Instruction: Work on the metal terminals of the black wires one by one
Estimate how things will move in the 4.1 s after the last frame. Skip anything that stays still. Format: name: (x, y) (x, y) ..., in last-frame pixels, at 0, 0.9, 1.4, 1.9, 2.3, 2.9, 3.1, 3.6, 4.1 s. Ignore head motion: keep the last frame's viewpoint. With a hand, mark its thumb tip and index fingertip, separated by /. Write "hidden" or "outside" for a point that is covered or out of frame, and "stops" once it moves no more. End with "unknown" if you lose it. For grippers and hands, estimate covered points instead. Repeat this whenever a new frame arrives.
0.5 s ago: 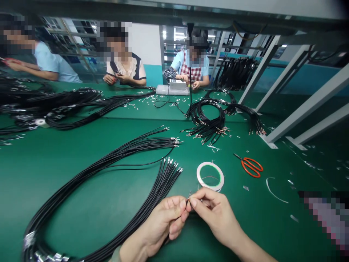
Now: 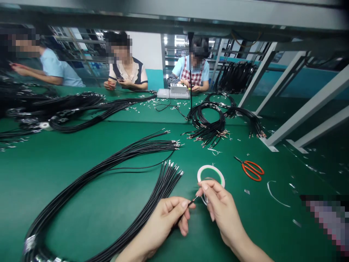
black wire with metal terminal: (174, 226) (171, 231) (170, 232) (189, 236) (179, 245) stops
thin foil tape strip with white backing: (204, 198) (204, 195) (202, 192) (202, 186) (188, 199) (192, 205) (190, 204) (188, 199) (199, 185)
left hand: (190, 200)/(194, 213) (191, 203)/(192, 213) (191, 205)/(193, 215) (208, 237)/(210, 236) (184, 195)/(188, 191) (185, 197)/(187, 203) (185, 199)/(188, 199) (183, 198)/(187, 191) (166, 188)/(168, 183)
right hand: (203, 183)/(198, 187) (192, 196)/(198, 186) (194, 196)/(197, 185) (205, 184)/(199, 180) (190, 202)/(184, 191) (188, 206)/(184, 189) (188, 206)/(183, 190) (191, 199)/(185, 198) (199, 184)/(196, 189)

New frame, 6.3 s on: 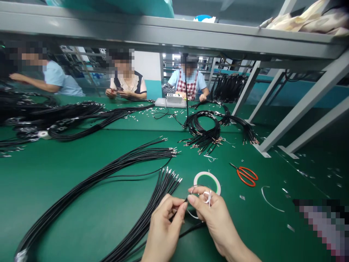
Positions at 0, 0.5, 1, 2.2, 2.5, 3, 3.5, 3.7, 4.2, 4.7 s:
black wire with metal terminal: (184, 202) (175, 207) (175, 207) (182, 196) (175, 205) (179, 208) (180, 215) (180, 216) (190, 203) (179, 207)
thin foil tape strip with white backing: (208, 197) (199, 195) (195, 197) (194, 192) (193, 194) stops
left hand: (185, 205)/(187, 211) (184, 201)/(187, 191) (188, 202)/(185, 196) (183, 198)/(188, 197) (185, 200)/(188, 194) (188, 206)/(190, 197) (188, 207)/(195, 200) (189, 207)/(197, 199) (188, 208)/(198, 194) (192, 201)/(193, 195)
right hand: (190, 195)/(191, 192) (203, 186)/(196, 182) (198, 190)/(192, 188) (194, 192)/(193, 194) (194, 195)/(195, 200) (192, 197)/(194, 205) stops

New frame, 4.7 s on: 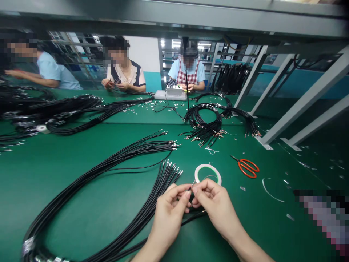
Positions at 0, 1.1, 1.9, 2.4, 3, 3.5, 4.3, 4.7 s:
black wire with metal terminal: (179, 199) (176, 196) (178, 200) (178, 202) (178, 206) (178, 198) (176, 190) (184, 187)
left hand: (193, 193)/(193, 187) (192, 191)/(193, 189) (188, 196)/(187, 187) (187, 197)/(187, 188) (188, 197)/(195, 188) (191, 191)/(192, 188) (187, 184)/(187, 187) (187, 185)/(188, 186)

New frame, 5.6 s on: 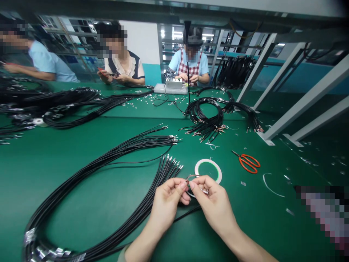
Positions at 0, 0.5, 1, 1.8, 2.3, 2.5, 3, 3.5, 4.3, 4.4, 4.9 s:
black wire with metal terminal: (184, 183) (184, 185) (184, 187) (177, 216) (189, 187) (187, 185) (188, 192) (188, 193) (189, 191) stops
thin foil tape strip with white backing: (191, 191) (192, 193) (192, 192) (192, 185) (199, 177) (195, 176) (192, 175) (189, 174) stops
left hand: (189, 182)/(188, 186) (189, 181)/(190, 191) (188, 183)/(190, 196) (192, 189)/(193, 202) (192, 188)/(190, 194) (190, 187)/(189, 190) (190, 188)/(192, 199) (189, 188)/(193, 197) (193, 189)/(193, 197) stops
right hand: (192, 184)/(191, 189) (192, 184)/(191, 188) (192, 184)/(190, 189) (194, 179)/(192, 184) (207, 173)/(201, 175) (203, 174)/(194, 176) (192, 181)/(193, 192) (192, 182)/(192, 191) (197, 175)/(189, 183) (201, 171)/(189, 182) (194, 175)/(192, 189)

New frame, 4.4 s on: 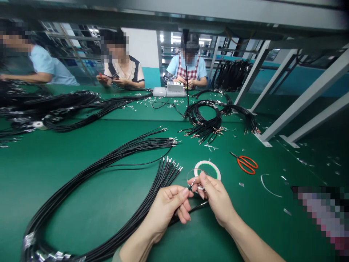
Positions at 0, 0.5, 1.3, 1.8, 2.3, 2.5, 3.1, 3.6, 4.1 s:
black wire with metal terminal: (188, 191) (189, 191) (189, 190) (185, 200) (182, 224) stops
thin foil tape strip with white backing: (190, 173) (188, 174) (194, 175) (211, 165) (195, 177) (188, 184) (186, 186) stops
left hand: (191, 190)/(193, 197) (192, 189)/(194, 198) (190, 187)/(194, 200) (196, 201)/(199, 198) (186, 189)/(189, 188) (184, 190)/(187, 184) (183, 190)/(185, 184) (182, 192)/(182, 188) (182, 192)/(180, 189)
right hand: (200, 173)/(188, 183) (194, 176)/(191, 190) (207, 169)/(194, 174) (213, 166)/(215, 159) (196, 180)/(195, 171) (191, 189)/(189, 176) (191, 189)/(187, 175) (189, 189)/(185, 189) (188, 191)/(186, 194)

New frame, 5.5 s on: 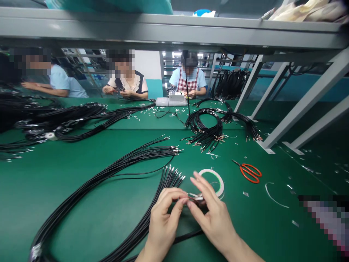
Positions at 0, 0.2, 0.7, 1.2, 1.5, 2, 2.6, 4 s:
black wire with metal terminal: hidden hidden hidden hidden hidden (174, 190) (187, 193) (191, 198)
thin foil tape strip with white backing: (193, 196) (191, 197) (188, 193) (196, 187) (201, 182) (200, 181) (195, 180) (195, 185)
left hand: (184, 200)/(188, 200) (187, 199)/(190, 201) (186, 196)/(189, 197) (178, 194)/(180, 189) (171, 194)/(174, 197) (181, 189)/(181, 197) (190, 193)/(188, 205) (193, 197)/(193, 211)
right hand: (191, 202)/(190, 183) (196, 203)/(189, 181) (193, 201)/(182, 189) (198, 190)/(193, 188) (203, 175)/(199, 180) (202, 175)/(206, 177) (198, 181)/(191, 183) (194, 188)/(193, 195)

